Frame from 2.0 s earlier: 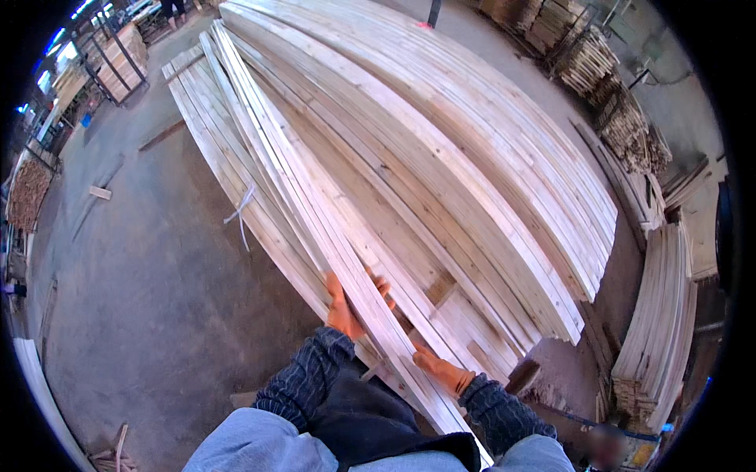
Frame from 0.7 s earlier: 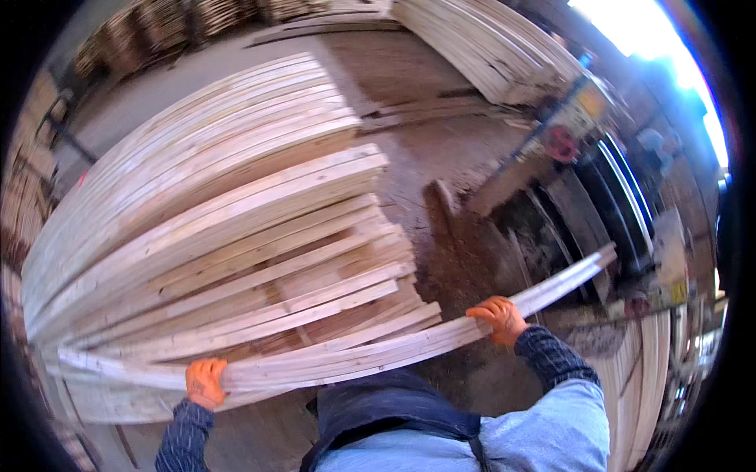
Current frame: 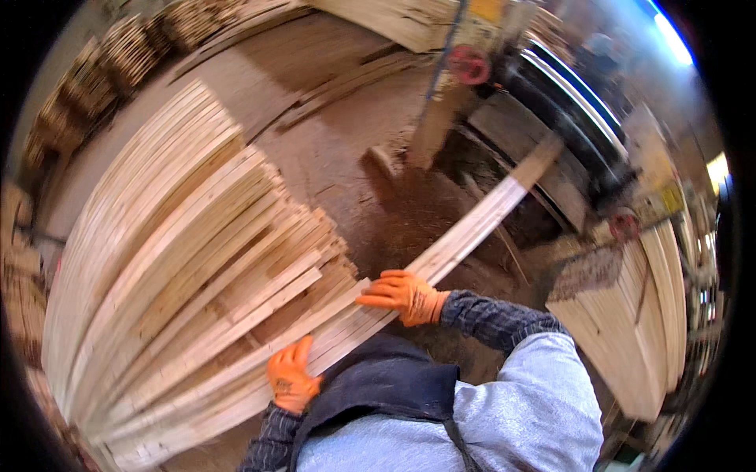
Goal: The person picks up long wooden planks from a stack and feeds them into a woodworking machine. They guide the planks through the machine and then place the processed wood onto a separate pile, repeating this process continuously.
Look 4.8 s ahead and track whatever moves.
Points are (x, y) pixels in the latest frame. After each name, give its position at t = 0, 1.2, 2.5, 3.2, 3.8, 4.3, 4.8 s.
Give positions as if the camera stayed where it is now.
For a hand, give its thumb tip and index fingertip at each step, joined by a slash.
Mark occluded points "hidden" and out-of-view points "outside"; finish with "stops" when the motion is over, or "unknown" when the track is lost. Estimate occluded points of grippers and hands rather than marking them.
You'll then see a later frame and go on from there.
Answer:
bundle of long pale wooden planks: (352, 327) (267, 382) (297, 351) (264, 274) (264, 274) hidden hidden
bundle of long pale wooden planks: hidden (187, 397) (187, 397) (191, 391) (173, 365) (166, 412) (160, 404)
left hand: (323, 376)/(306, 342) (246, 411)/(215, 382) (288, 371)/(270, 351) (221, 371)/(232, 389) (209, 353)/(221, 354) (300, 367)/(294, 357) (211, 401)/(185, 383)
right hand: (403, 309)/(363, 293) (387, 302)/(348, 287) (277, 331)/(259, 321) (281, 354)/(256, 353) (261, 332)/(242, 320) (213, 399)/(209, 378) (318, 326)/(282, 307)

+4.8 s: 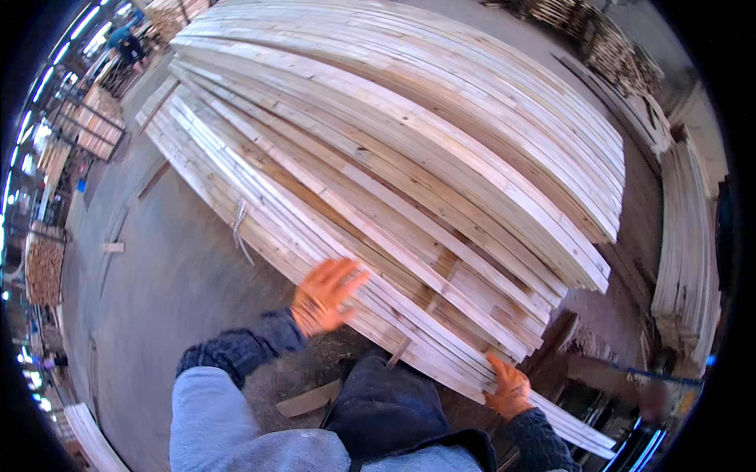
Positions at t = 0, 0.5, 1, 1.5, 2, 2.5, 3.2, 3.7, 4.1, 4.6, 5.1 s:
bundle of long pale wooden planks: (348, 283) (460, 411) (529, 449) (527, 450) (536, 443) (534, 447) (561, 458) (571, 454) (570, 451) (571, 450) (599, 430)
bundle of long pale wooden planks: hidden hidden hidden hidden hidden hidden hidden hidden (388, 236) (388, 236) (389, 252)
left hand: (353, 310)/(366, 274) (314, 314)/(338, 296) (419, 395)/(459, 374) (449, 418)/(488, 403) (409, 378)/(439, 364) (398, 397)/(430, 386) (425, 405)/(449, 387) (464, 419)/(491, 397) (424, 378)/(427, 349) (392, 337)/(378, 317) (384, 254)/(380, 249)
right hand: (482, 396)/(490, 358) (496, 450)/(505, 423) (528, 449)/(550, 428) (504, 437)/(521, 412) (520, 434)/(541, 417) (478, 433)/(490, 409) (506, 438)/(520, 411) (483, 415)/(503, 385) (531, 434)/(544, 410) (551, 451)/(565, 450) (545, 307)/(558, 309)

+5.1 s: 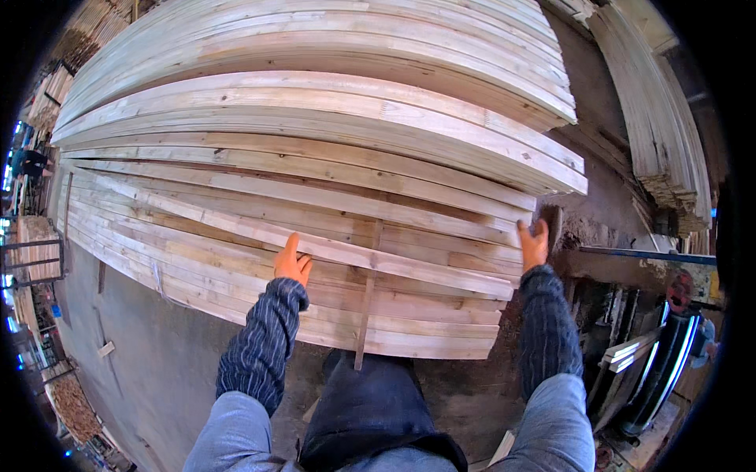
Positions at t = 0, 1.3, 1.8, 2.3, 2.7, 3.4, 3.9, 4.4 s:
bundle of long pale wooden planks: (301, 243) (233, 274) (239, 256) (240, 270) (238, 255) (220, 297) (222, 289) (225, 278)
left hand: (300, 246)/(296, 240) (297, 297)/(295, 288) (301, 267)/(302, 268) (292, 277)/(299, 278) (283, 280)/(300, 271) (256, 335)/(275, 308) (249, 349)/(272, 313) (239, 347)/(264, 309)
right hand: (518, 223)/(536, 219) (537, 228)/(548, 206) (381, 229)/(362, 197) (379, 238)/(356, 199) (362, 298)/(342, 258) (381, 249)/(365, 225) (442, 306)/(436, 280) (449, 317)/(452, 308)

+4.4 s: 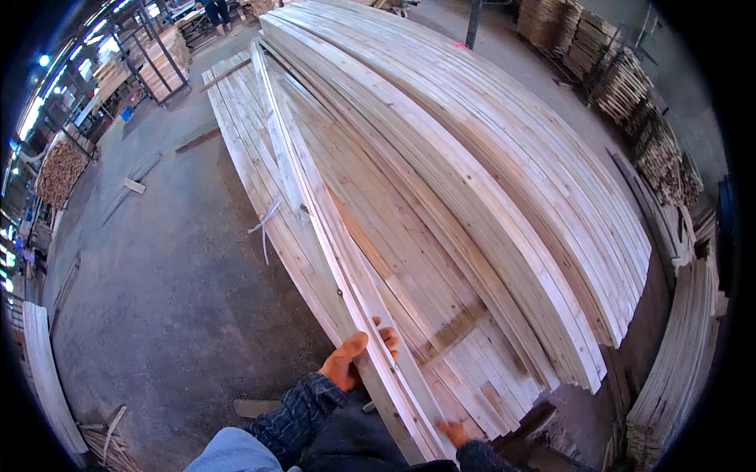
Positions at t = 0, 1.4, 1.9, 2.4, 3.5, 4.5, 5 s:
bundle of long pale wooden planks: (343, 271) (431, 434) outside outside outside outside outside
left hand: (362, 334)/(380, 323) (328, 301)/(353, 293) (378, 393)/(403, 383) outside outside/(443, 469) (386, 457)/(426, 440) outside
right hand: (438, 424)/(442, 420) outside outside outside outside outside outside

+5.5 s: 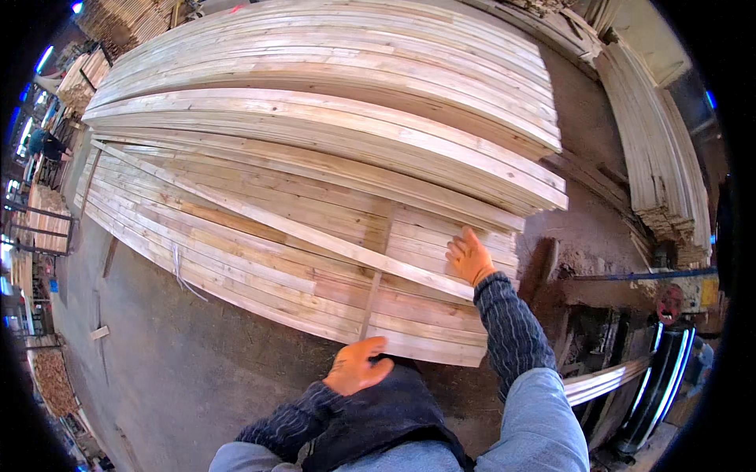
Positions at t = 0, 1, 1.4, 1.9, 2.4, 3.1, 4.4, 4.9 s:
bundle of long pale wooden planks: (343, 177) (293, 166) (309, 171) (297, 187) (311, 199) (259, 225) (262, 228) (272, 241)
left hand: (389, 364)/(383, 343) (326, 283)/(315, 274) (324, 212)/(318, 212) (338, 176)/(322, 204) (325, 182)/(319, 208) (313, 241)/(314, 244) (311, 247)/(302, 249) (286, 252)/(275, 250)
right hand: (470, 230)/(454, 234) (498, 212)/(494, 212) (433, 217)/(438, 189) (417, 200)/(425, 177) (412, 215)/(420, 204) (356, 279)/(344, 240) (355, 279)/(355, 242) (361, 272)/(363, 242)

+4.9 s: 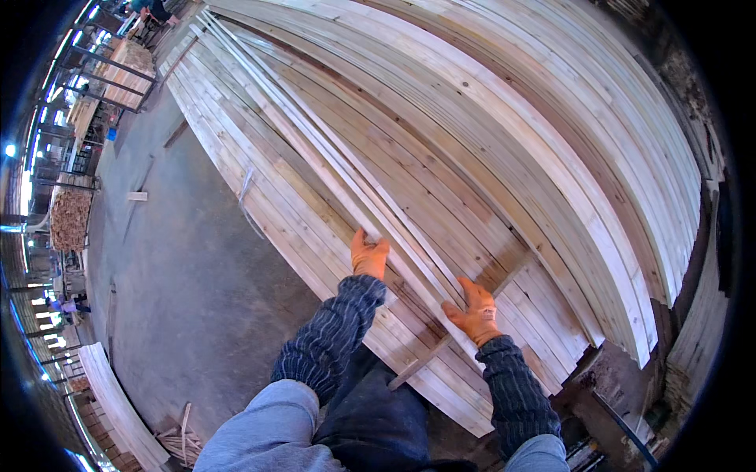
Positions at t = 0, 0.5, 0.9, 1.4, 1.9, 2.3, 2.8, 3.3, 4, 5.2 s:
bundle of long pale wooden planks: (366, 212) (372, 198) (377, 260) (448, 421) outside outside outside outside outside outside
left hand: (379, 238)/(365, 227) (398, 259)/(382, 233) (319, 212)/(342, 176) (335, 276)/(349, 266) (427, 436)/(453, 431) outside (395, 408)/(429, 403) outside/(470, 466) (403, 446)/(437, 441) outside
right hand: (446, 308)/(465, 277) (435, 303)/(457, 266) (486, 438)/(512, 416) outside outside outside/(508, 465) outside outside outside (565, 456)/(579, 438)

